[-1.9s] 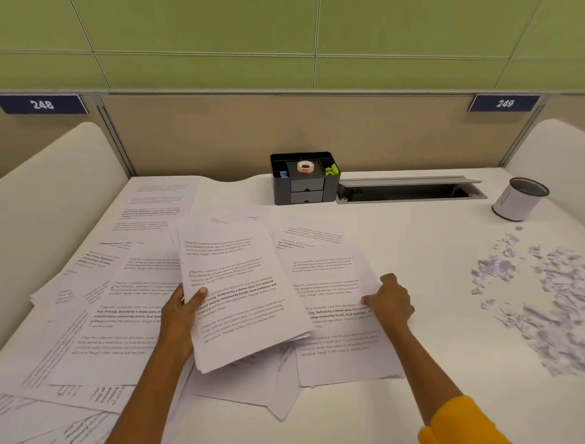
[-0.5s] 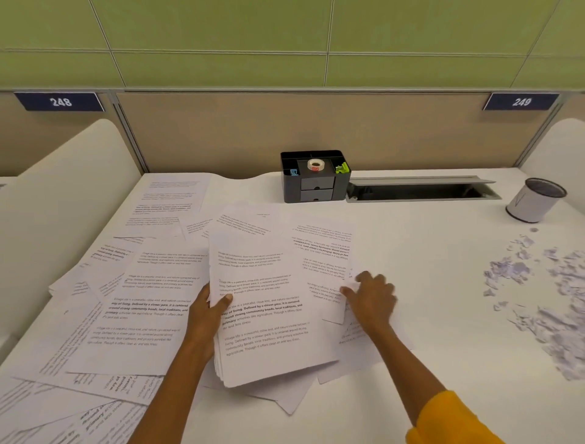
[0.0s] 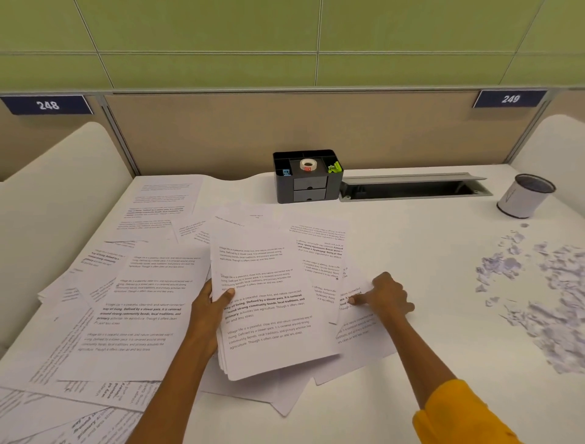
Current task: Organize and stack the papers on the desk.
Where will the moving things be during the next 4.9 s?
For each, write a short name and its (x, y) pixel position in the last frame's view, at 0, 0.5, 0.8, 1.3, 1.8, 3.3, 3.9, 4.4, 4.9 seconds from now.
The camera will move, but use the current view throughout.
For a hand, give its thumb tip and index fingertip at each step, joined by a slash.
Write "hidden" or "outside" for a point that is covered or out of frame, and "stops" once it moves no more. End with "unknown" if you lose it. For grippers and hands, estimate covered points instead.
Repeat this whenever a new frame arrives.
stack of printed papers: (271, 300) (277, 299) (278, 301) (282, 299) (272, 310) (321, 242) (362, 229) (398, 274) (401, 287)
printed paper sheet: (355, 325) (360, 322) (366, 309) (391, 229) (299, 296) hidden hidden hidden hidden
left hand: (234, 291)/(226, 276) (241, 292)/(233, 276) (240, 294)/(233, 278) (246, 294)/(237, 278) (240, 283)/(243, 282) (289, 263)/(282, 244) (327, 250)/(328, 241) (363, 297)/(354, 274) (367, 303)/(356, 295)
right hand: (350, 300)/(377, 287) (355, 301)/(380, 283) (371, 281)/(379, 277) (431, 231)/(433, 229) (339, 279)/(338, 282) (353, 262)/(352, 250) (393, 244)/(393, 241) (421, 285)/(424, 281) (435, 285)/(445, 283)

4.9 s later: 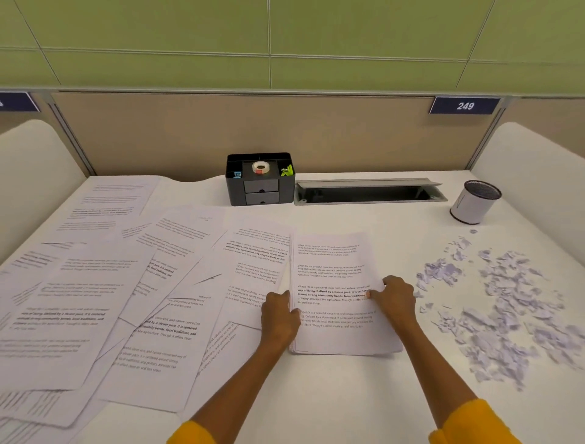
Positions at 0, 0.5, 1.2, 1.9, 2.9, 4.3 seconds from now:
printed paper sheet: (69, 313) (69, 313) (69, 313) (82, 303) hidden hidden
loose bundle of printed papers: hidden hidden hidden hidden (44, 320) (65, 330)
printed paper sheet: (169, 252) (169, 252) (169, 252) (169, 252) (149, 256) (89, 303)
left hand: (297, 309)/(290, 300) (270, 301)/(263, 283) (45, 333)/(14, 322) (22, 323)/(12, 311) outside outside/(19, 304)
right hand: (370, 291)/(381, 289) (318, 279)/(326, 270) (131, 323)/(144, 316) (122, 308)/(125, 303) (146, 286)/(182, 262) (124, 291)/(132, 288)

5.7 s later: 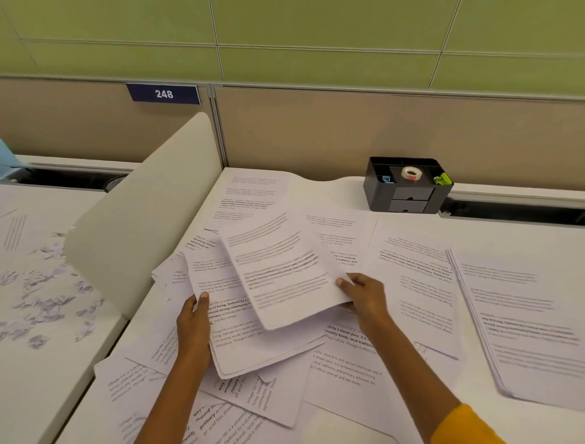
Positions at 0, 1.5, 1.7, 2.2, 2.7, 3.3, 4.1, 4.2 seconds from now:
loose bundle of printed papers: (251, 316) (258, 306) (256, 303) (256, 304) (260, 304) (255, 315) (259, 310) (261, 310)
printed paper sheet: (336, 240) (336, 240) (326, 253) (335, 249) (337, 218) (254, 324) hidden hidden
printed paper sheet: (352, 357) (352, 357) (352, 357) (352, 357) (352, 357) (352, 357) (348, 344) (348, 337)
left hand: (205, 292)/(209, 290) (218, 304)/(215, 293) (218, 302)/(214, 291) (217, 301)/(213, 288) (224, 304)/(218, 290) (216, 307)/(215, 295) (209, 307)/(210, 299) (209, 307)/(211, 299)
right hand: (339, 281)/(341, 279) (336, 282)/(370, 270) (334, 286)/(370, 266) (376, 252)/(382, 249) (375, 242)/(378, 243) (309, 299)/(312, 303) (355, 306)/(396, 282) (359, 307)/(398, 282)

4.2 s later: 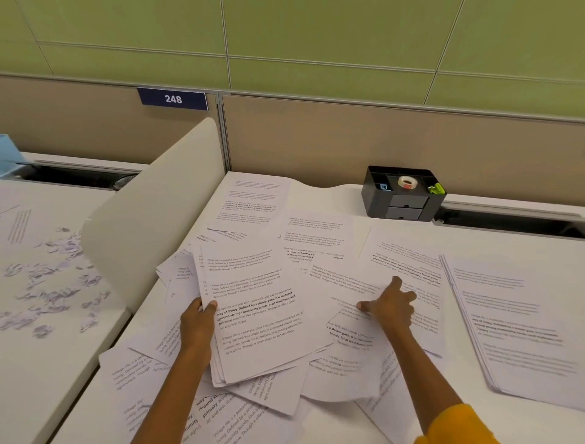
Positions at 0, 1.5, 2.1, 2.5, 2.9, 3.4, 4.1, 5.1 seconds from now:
loose bundle of printed papers: (262, 307) (260, 305) (263, 310) (264, 308) (262, 308) (261, 306) (261, 288) (262, 292)
printed paper sheet: (347, 330) (340, 234) (270, 306) hidden hidden hidden hidden hidden
printed paper sheet: (409, 279) (409, 279) (409, 279) (409, 279) (402, 280) (407, 216) (354, 192) (313, 263)
left hand: (213, 301)/(214, 294) (214, 299)/(220, 293) (227, 305)/(226, 296) (223, 303)/(223, 296) (221, 304)/(222, 297) (219, 302)/(221, 297) (223, 283)/(224, 276) (239, 276)/(242, 270)
right hand: (357, 306)/(394, 283) (353, 224)/(358, 222) (301, 266)/(311, 261) (400, 299)/(441, 290) (419, 291)/(440, 276) (428, 224)/(432, 218) (385, 227)/(388, 221) (347, 273)/(344, 267)

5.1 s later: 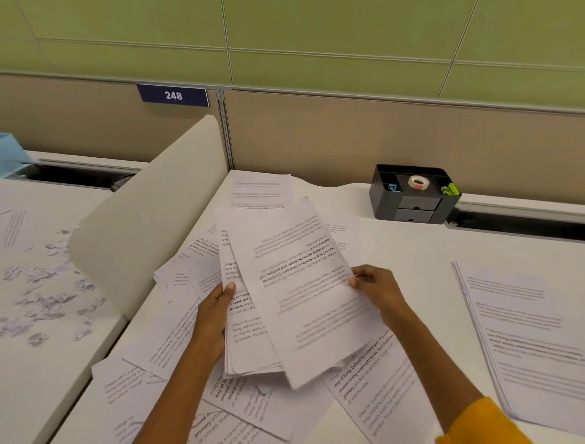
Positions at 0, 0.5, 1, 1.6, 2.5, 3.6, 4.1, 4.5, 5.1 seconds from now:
loose bundle of printed papers: (261, 302) (273, 301) (272, 306) (278, 311) (260, 298) (255, 308) (254, 305) (261, 301) (267, 305)
printed paper sheet: (306, 288) (324, 306) (333, 315) (331, 313) hidden hidden hidden hidden hidden
printed paper sheet: (343, 240) (343, 240) (343, 240) (343, 240) (343, 240) (320, 251) (368, 213) (327, 230) (264, 287)
left hand: (236, 285)/(240, 279) (246, 290)/(252, 284) (243, 295)/(248, 290) (253, 292)/(261, 289) (222, 291)/(223, 282) (216, 300)/(218, 291) (216, 297)/(217, 289) (226, 291)/(226, 281) (226, 287)/(231, 280)
right hand: (350, 283)/(347, 276) (339, 233)/(331, 233) (329, 279)/(357, 255) (303, 306)/(315, 283) (327, 278)/(349, 266) (354, 278)/(364, 266) (401, 251)/(406, 248) (369, 265)/(369, 260) (316, 294)/(317, 289)

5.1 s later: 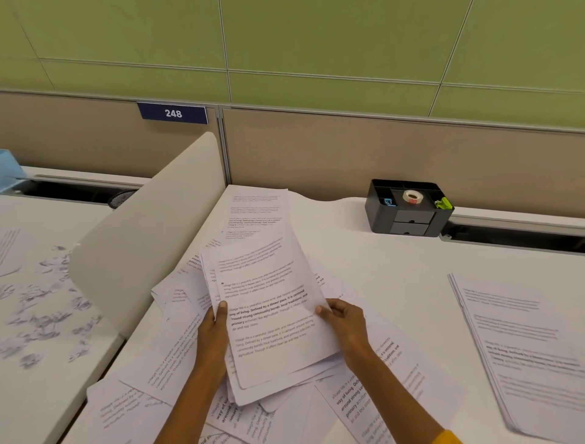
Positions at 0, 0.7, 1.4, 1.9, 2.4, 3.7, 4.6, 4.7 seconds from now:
loose bundle of printed papers: (268, 320) (269, 317) (272, 318) (268, 324) (282, 339) (377, 315) (388, 323) (391, 327)
printed paper sheet: (384, 380) (393, 388) (396, 275) (321, 288) (281, 335) hidden hidden hidden
printed paper sheet: hidden hidden hidden hidden hidden (263, 321) (287, 246) (289, 238)
left hand: (227, 303)/(231, 296) (234, 312)/(230, 299) (236, 309)/(229, 295) (240, 311)/(233, 294) (237, 320)/(235, 302) (263, 349)/(213, 318) (255, 262)/(250, 251) (262, 258)/(258, 250)
right hand: (316, 309)/(317, 304) (373, 341)/(390, 315) (424, 247)/(428, 245) (360, 255)/(362, 254) (330, 276)/(333, 272) (409, 312)/(407, 303) (417, 321)/(416, 311) (419, 323)/(415, 313)

